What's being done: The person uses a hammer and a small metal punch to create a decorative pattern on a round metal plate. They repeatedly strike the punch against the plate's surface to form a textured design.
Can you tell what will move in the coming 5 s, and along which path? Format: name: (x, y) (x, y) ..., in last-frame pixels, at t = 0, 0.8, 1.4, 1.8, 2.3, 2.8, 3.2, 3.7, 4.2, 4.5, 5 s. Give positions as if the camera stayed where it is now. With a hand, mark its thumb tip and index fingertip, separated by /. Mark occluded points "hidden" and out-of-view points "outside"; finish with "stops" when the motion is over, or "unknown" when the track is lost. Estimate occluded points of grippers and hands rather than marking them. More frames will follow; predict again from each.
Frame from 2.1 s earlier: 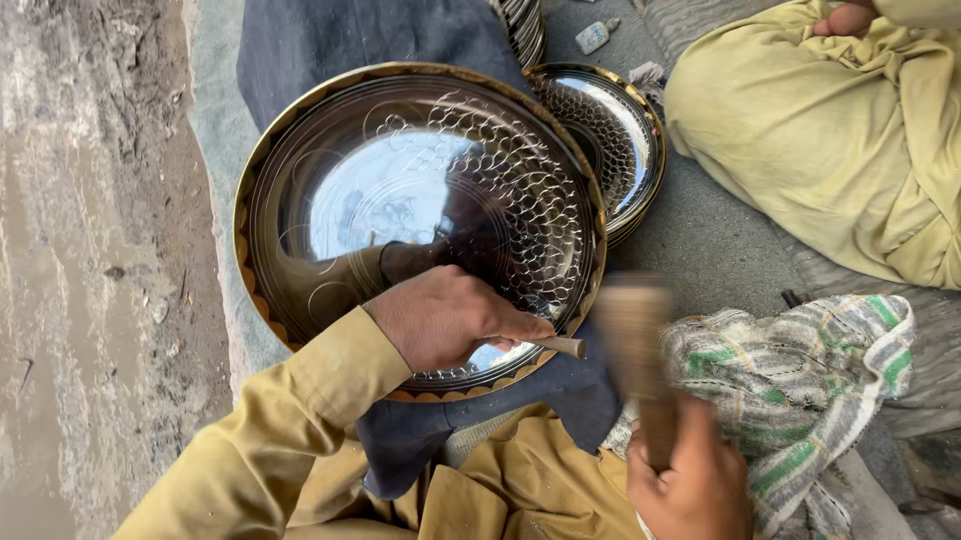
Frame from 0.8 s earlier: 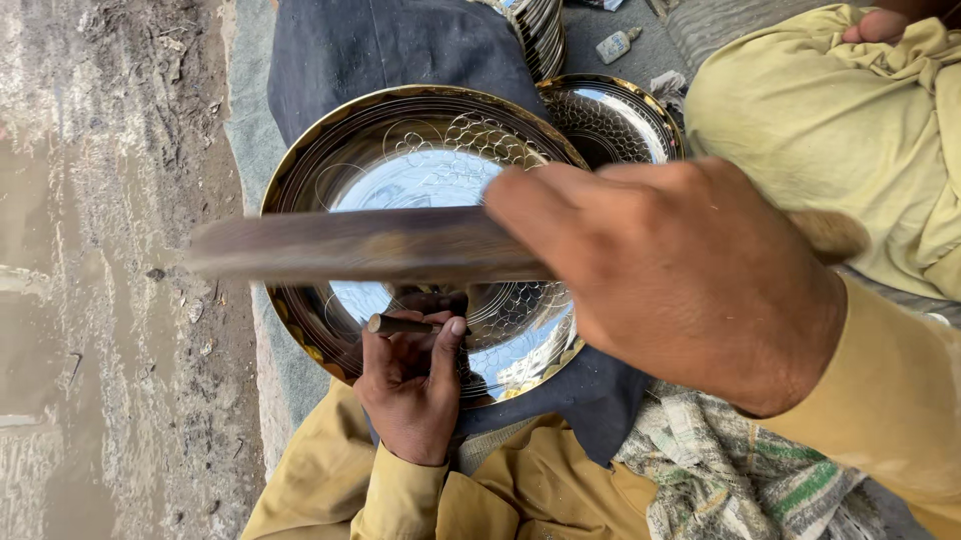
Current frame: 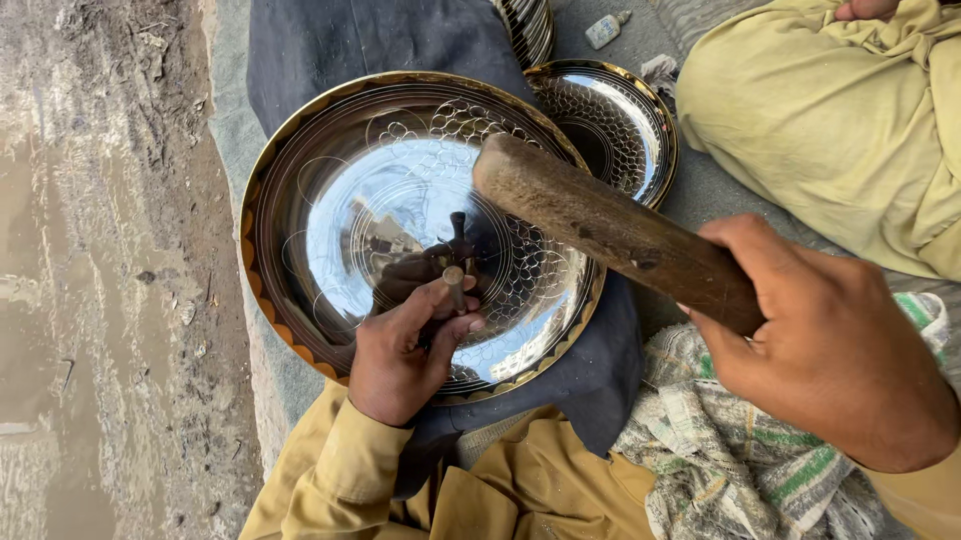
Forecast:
large round gold-rimmed metal plate: (423, 237) (423, 237) (423, 237) (423, 237) (423, 237) (423, 237) (423, 237) (423, 237) (444, 245) (427, 258) (420, 271)
wooden stick hammer: (653, 252) (546, 225) (613, 263) (672, 254) (658, 368) (641, 370) (644, 291) (642, 273) (632, 195) (670, 155) (598, 221)
small metal punch: (456, 293) (418, 289) (450, 292) (472, 293) (534, 313) (532, 312) (404, 294) (392, 302) (314, 310) (337, 392) (312, 403)
left hand: (471, 321)/(461, 273) (459, 312)/(437, 290) (475, 312)/(466, 292) (481, 316)/(482, 268) (504, 334)/(542, 299) (513, 333)/(542, 300) (442, 320)/(413, 277) (424, 332)/(408, 308) (359, 349)/(325, 292) (364, 398)/(331, 368) (359, 413)/(327, 390)
right hand: (688, 310)/(699, 257) (668, 266)/(638, 205) (694, 274)/(651, 230) (732, 315)/(732, 261) (657, 415)/(683, 387) (650, 408)/(679, 377) (665, 356)/(680, 294) (633, 336)/(656, 283) (613, 258)/(628, 231) (644, 216)/(661, 187) (573, 275)/(577, 229)

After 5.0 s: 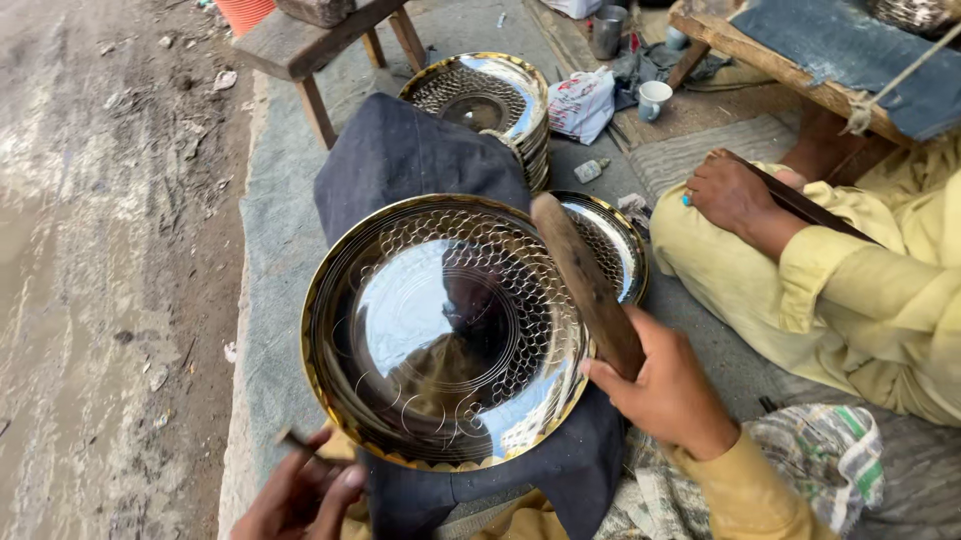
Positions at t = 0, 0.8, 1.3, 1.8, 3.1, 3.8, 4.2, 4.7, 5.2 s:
large round gold-rimmed metal plate: (453, 332) (460, 307) stops
wooden stick hammer: (601, 315) (667, 411) (667, 448) (683, 444) (668, 392) (644, 480) (670, 453) (665, 325) (576, 355)
small metal punch: (306, 449) (539, 365) (562, 385) (549, 371) (539, 376) (560, 423) (545, 391) (489, 360) (490, 357)
left hand: (350, 465)/(321, 438) (518, 398)/(554, 357) (525, 401)/(566, 376) (521, 396)/(562, 362) (518, 407)/(545, 364) (515, 419)/(561, 413) (512, 405)/(545, 380) (481, 390)/(493, 348) (469, 381)/(460, 366)
right hand: (577, 356)/(583, 319) (663, 465)/(690, 408) (648, 485)/(684, 439) (652, 492)/(692, 457) (668, 439)/(690, 389) (603, 495)/(646, 483) (640, 492)/(669, 460) (661, 396)/(688, 356) (643, 385)/(617, 339)

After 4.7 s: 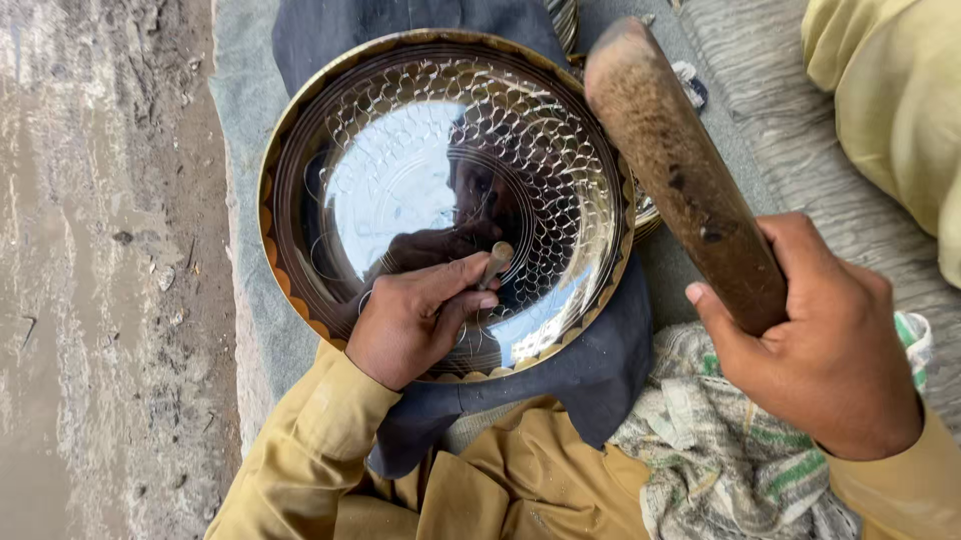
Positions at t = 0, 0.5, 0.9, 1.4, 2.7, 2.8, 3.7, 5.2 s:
wooden stick hammer: (709, 218) (596, 258) (616, 201) (650, 345) (545, 226) (627, 247) (628, 355) (628, 281)
small metal punch: (493, 268) (493, 266) (494, 263) (531, 297) (429, 290) (437, 295) (528, 299) (493, 276)
left hand: (485, 303)/(497, 255) (471, 293)/(459, 276) (492, 305)/(496, 250) (503, 323)/(534, 284) (468, 305)/(443, 288) (460, 305)/(433, 291) (501, 326)/(532, 286) (491, 307)/(484, 262)
right hand: (696, 302)/(735, 255) (678, 290)/(649, 236) (676, 272)/(676, 187) (653, 408)/(673, 343) (616, 245)/(584, 193) (645, 276)/(617, 230) (646, 418)/(658, 355) (674, 333)/(660, 267)

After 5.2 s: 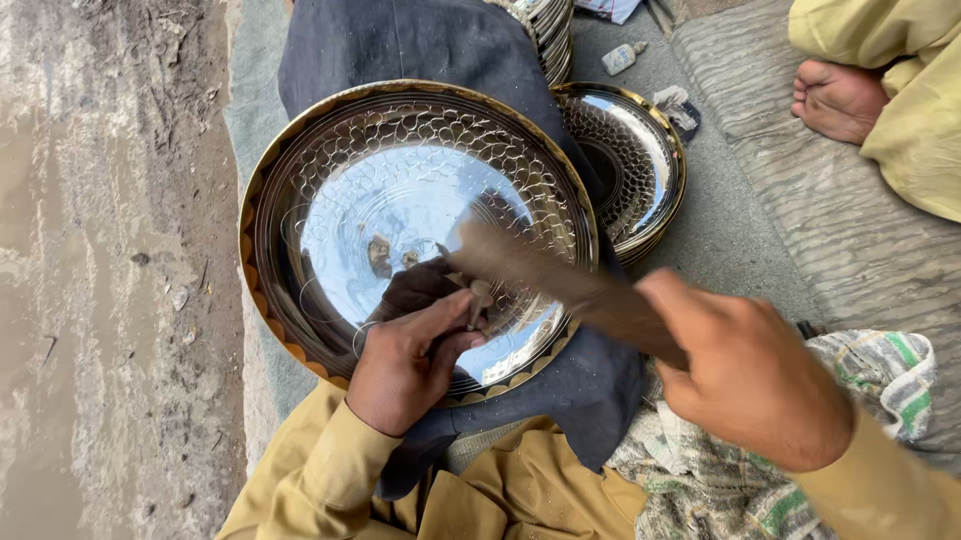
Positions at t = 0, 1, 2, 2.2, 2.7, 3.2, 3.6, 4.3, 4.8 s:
wooden stick hammer: (608, 307) (616, 305) (648, 373) (615, 383) (580, 280) (633, 314) (646, 392) (657, 392) (666, 364)
small metal punch: (476, 306) (476, 305) (513, 331) (508, 336) (449, 301) (485, 310) (525, 351) (528, 364) (514, 340)
left hand: (475, 336)/(466, 292) (481, 343)/(476, 295) (494, 364)/(517, 318) (488, 370)/(521, 324) (471, 342)/(457, 296) (488, 353)/(482, 295) (498, 378)/(531, 335) (494, 395)/(528, 351) (487, 381)/(511, 331)
right hand: (657, 359)/(639, 294) (688, 355)/(667, 310) (637, 429)/(667, 383) (635, 432)/(638, 383) (630, 315)/(593, 261) (695, 364)/(660, 306) (638, 441)/(661, 397) (645, 444)/(678, 405) (647, 417)/(670, 384)

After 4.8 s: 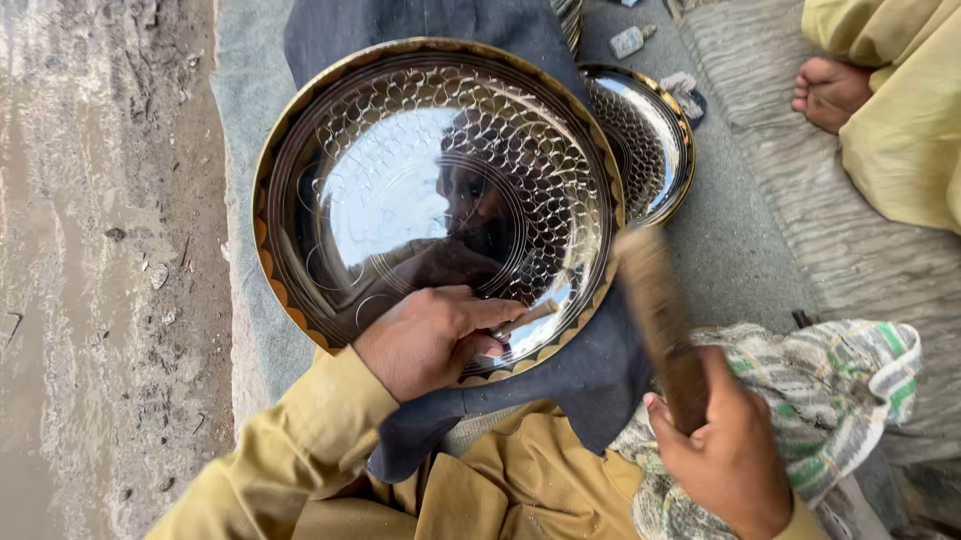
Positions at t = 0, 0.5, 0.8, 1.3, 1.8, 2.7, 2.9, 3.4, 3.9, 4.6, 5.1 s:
large round gold-rimmed metal plate: (438, 213) (438, 213) (438, 213) (441, 244) (440, 222) stops
wooden stick hammer: (671, 349) (572, 237) (532, 227) hidden hidden (641, 248) (640, 250) (670, 322) (658, 292) (512, 230) (652, 254)
small metal punch: (527, 316) (433, 302) (327, 318) (278, 328) (386, 272) (507, 252) (490, 261) (553, 290) (529, 264) (418, 290) (512, 262)
left hand: (498, 355)/(525, 307) (460, 331)/(432, 290) (391, 340)/(348, 302) (320, 341)/(272, 309) (426, 308)/(401, 248) (508, 287)/(508, 237) (492, 290)/(498, 238) (517, 318)/(560, 277) (510, 295)/(530, 250) (463, 295)/(434, 288) (513, 300)/(519, 239)
right hand: (649, 400)/(674, 369) (606, 263)/(556, 235) (600, 254)/(552, 191) (633, 387)/(659, 356) (656, 411)/(683, 377) (696, 299)/(686, 238) (709, 301)/(688, 243) (648, 370)/(681, 354) (690, 348)/(699, 284) (566, 244)/(553, 209) (695, 305)/(702, 249)

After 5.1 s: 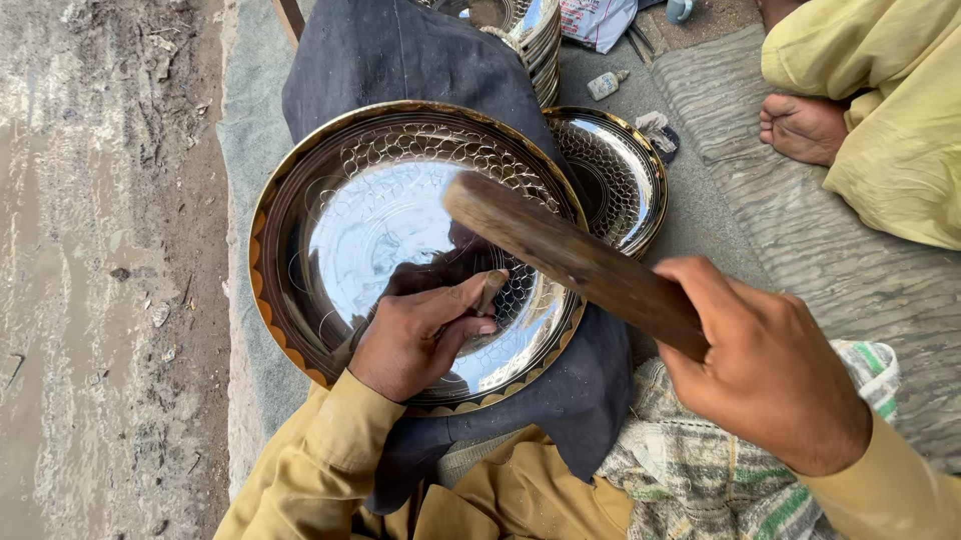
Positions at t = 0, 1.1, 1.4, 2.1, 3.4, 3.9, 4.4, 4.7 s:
wooden stick hammer: (619, 285) (680, 316) (602, 285) (622, 378) (474, 258) (609, 312) (635, 371) (681, 314)
small metal punch: (490, 294) (446, 291) (458, 295) (523, 320) (392, 319) (467, 303) (493, 298) (487, 304)
left hand: (492, 331)/(495, 272) (464, 319)/(453, 268) (470, 319)/(457, 275) (481, 344)/(523, 309) (439, 322)/(409, 318) (470, 329)/(470, 290) (482, 334)/(505, 289) (476, 337)/(482, 293)
right hand: (661, 334)/(664, 280) (653, 375)/(690, 334) (674, 333)/(648, 262) (625, 419)/(643, 382) (529, 269)/(502, 234) (669, 350)/(655, 303) (623, 417)/(651, 389) (659, 365)/(691, 334)

